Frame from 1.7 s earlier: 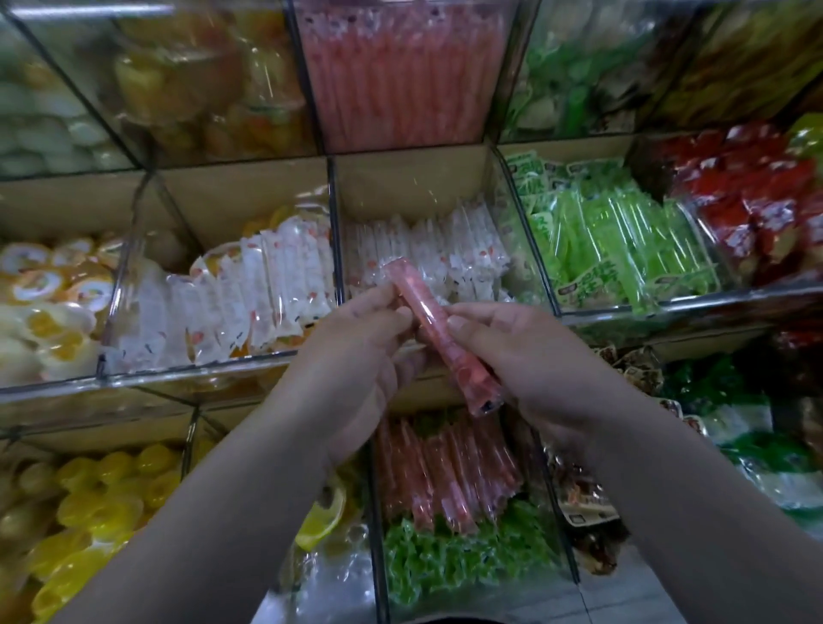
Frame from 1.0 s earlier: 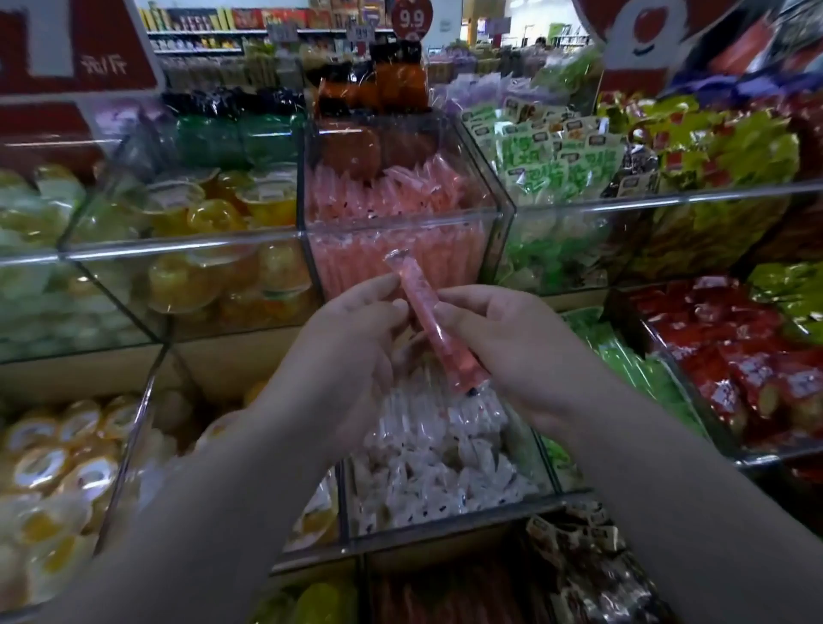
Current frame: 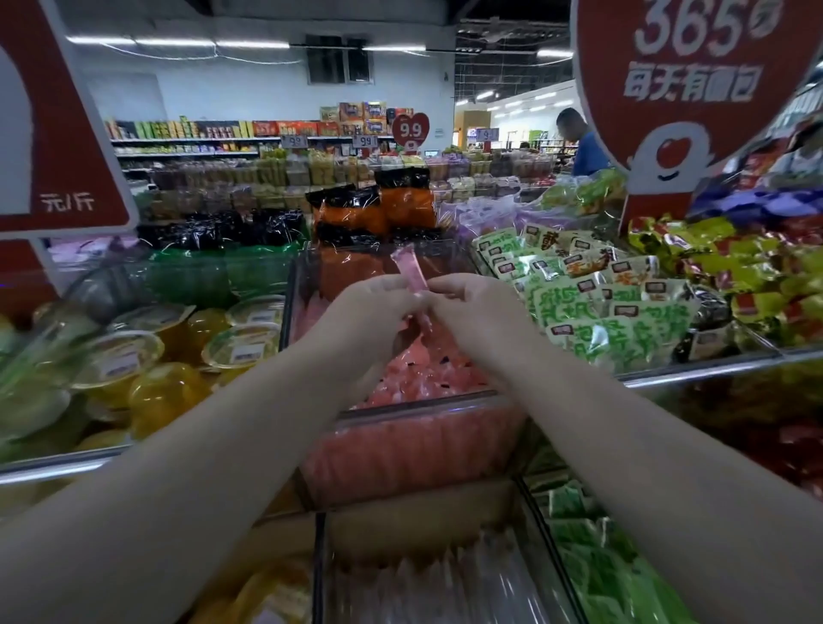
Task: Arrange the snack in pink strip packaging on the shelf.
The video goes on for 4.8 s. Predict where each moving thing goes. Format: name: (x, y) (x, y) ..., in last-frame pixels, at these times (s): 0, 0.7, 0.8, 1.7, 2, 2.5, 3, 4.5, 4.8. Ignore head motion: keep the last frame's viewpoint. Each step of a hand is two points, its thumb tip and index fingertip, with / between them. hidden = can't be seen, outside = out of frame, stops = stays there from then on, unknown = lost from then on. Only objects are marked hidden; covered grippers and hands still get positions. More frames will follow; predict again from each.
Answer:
pink jelly stick pack: (424, 301) (446, 311) (450, 314) hidden hidden hidden hidden hidden hidden
left hand: (421, 303)/(442, 293) (454, 351)/(477, 325) (453, 356)/(474, 327) (417, 417)/(425, 359) outside/(439, 514) outside outside outside outside
right hand: (418, 291)/(414, 291) (448, 331)/(444, 291) (461, 325)/(457, 293) (526, 378)/(469, 356) outside/(474, 509) outside outside outside outside

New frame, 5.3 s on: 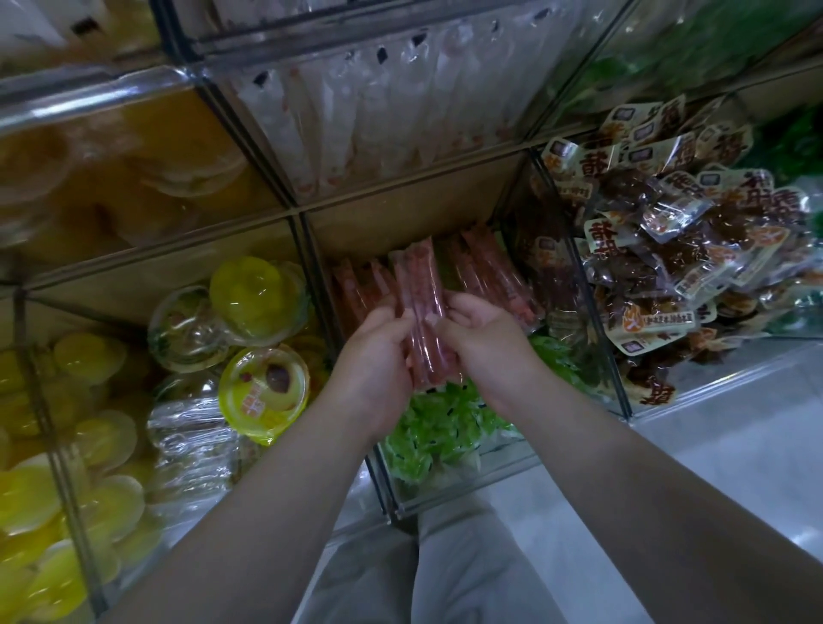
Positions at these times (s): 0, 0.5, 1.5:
bunch of pink jelly sticks: (426, 315) (411, 291) outside
left hand: (419, 310)/(435, 291) (414, 284)/(439, 252) outside
right hand: (425, 320)/(416, 303) (416, 283)/(406, 270) outside

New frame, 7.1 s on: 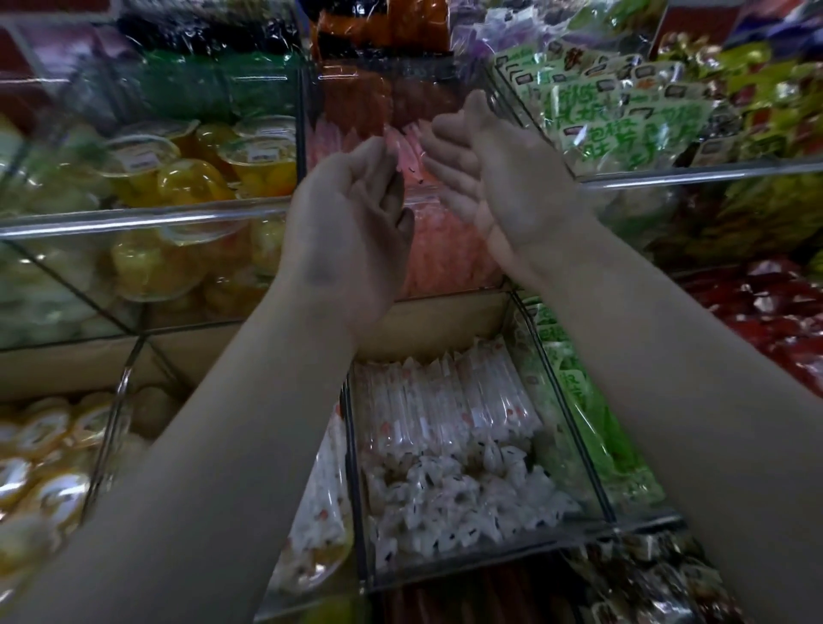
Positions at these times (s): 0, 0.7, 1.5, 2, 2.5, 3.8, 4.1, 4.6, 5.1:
pink jelly stick pack: hidden hidden hidden hidden outside outside outside outside (479, 520)
left hand: (372, 165)/(389, 154) (440, 381)/(455, 322) outside/(505, 546) outside/(470, 594) outside/(452, 617) outside outside outside/(471, 607) (461, 483)/(453, 442)
right hand: (464, 106)/(433, 133) (623, 352)/(508, 334) outside/(540, 562) outside/(497, 607) (489, 612)/outside outside outside outside (471, 503)/(451, 475)

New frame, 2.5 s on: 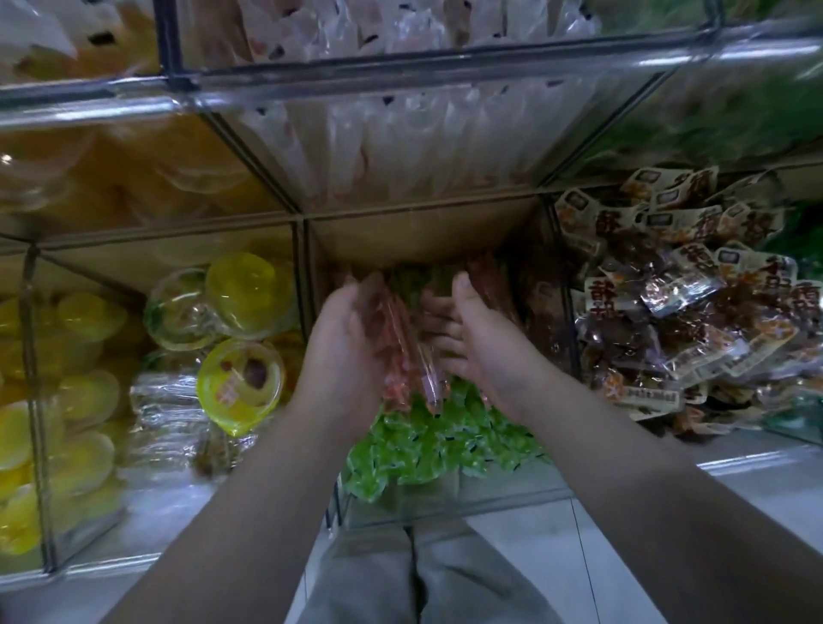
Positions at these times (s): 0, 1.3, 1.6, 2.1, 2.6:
pink jelly stick pack: (404, 345) (410, 338) (385, 322) hidden hidden
left hand: (362, 278)/(402, 278) (377, 322)/(410, 297) (373, 267)/(398, 243) unknown
right hand: (449, 260)/(414, 304) (411, 330)/(398, 285) (399, 315)/(372, 234) unknown

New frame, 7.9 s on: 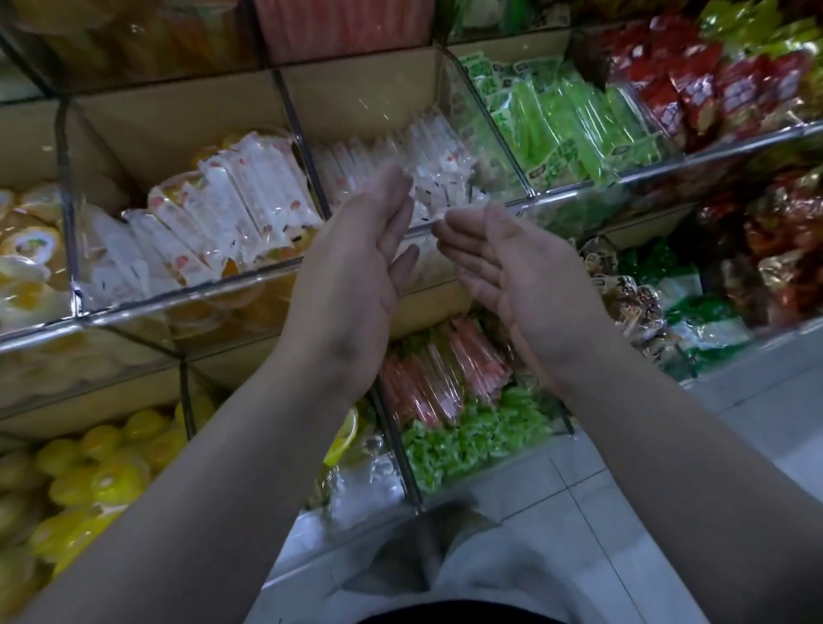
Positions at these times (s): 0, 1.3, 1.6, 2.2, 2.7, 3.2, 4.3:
pair of pink jelly sticks: (477, 358) (477, 358) (477, 358) (469, 361) (466, 364) (452, 354) (423, 253)
left hand: (358, 187)/(396, 168) (449, 308)/(454, 305) (448, 322)/(455, 319) (456, 354)/(467, 351) (460, 361)/(468, 355) (448, 356)/(440, 337) (412, 250)/(401, 224)
right hand: (484, 206)/(444, 208) (500, 305)/(490, 319) (492, 316)/(483, 325) (468, 346)/(463, 352) (472, 378)/(465, 372) (455, 358)/(446, 354) (436, 251)/(418, 249)

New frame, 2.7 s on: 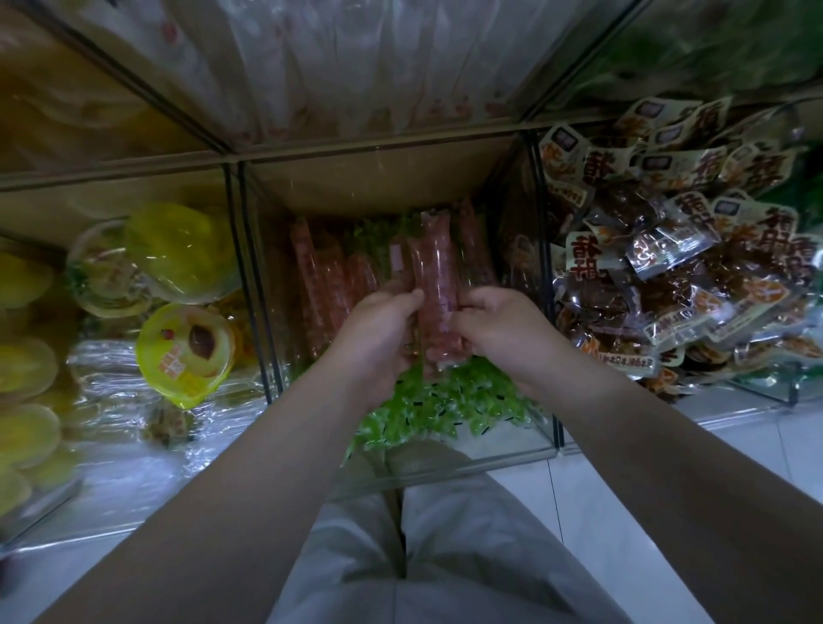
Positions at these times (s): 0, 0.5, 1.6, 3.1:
pair of pink jelly sticks: (437, 293) (399, 294) hidden hidden
left hand: (424, 293)/(444, 283) (387, 302)/(387, 255) unknown
right hand: (437, 322)/(431, 308) (394, 315)/(383, 298) unknown

